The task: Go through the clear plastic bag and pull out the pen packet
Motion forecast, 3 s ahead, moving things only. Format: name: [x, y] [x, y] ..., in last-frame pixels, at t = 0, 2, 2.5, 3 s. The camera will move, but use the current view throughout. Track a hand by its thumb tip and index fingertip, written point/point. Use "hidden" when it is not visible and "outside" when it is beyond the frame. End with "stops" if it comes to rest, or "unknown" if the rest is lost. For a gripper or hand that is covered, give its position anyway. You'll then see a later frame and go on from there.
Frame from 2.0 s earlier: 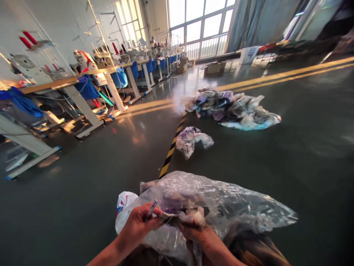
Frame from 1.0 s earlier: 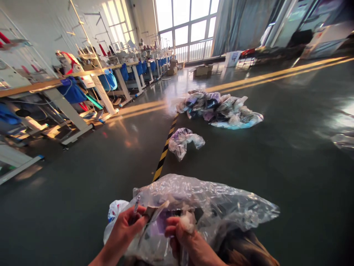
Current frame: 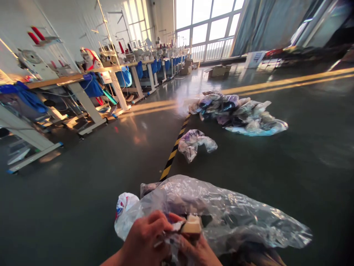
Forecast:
large clear plastic bag: [205, 215] [194, 216] [182, 205] [186, 200]
clear pen with black tip: hidden [152, 169] [141, 166] [157, 171]
bunch of beige fabric pieces: [189, 227] [183, 220] [160, 239] [170, 217]
left hand: [164, 240]/[174, 236] [149, 173]/[147, 177] [137, 171]/[136, 173] [149, 175]/[147, 174]
right hand: [179, 239]/[171, 227] [185, 232]/[180, 228] [164, 247]/[155, 241] [172, 222]/[167, 219]

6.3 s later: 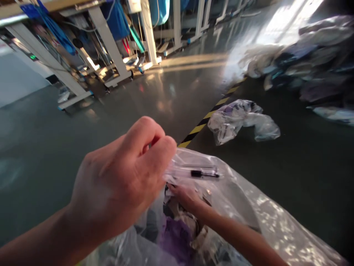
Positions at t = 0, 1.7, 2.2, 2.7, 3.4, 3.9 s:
clear pen with black tip: [191, 173] hidden [184, 178] [255, 180] outside hidden

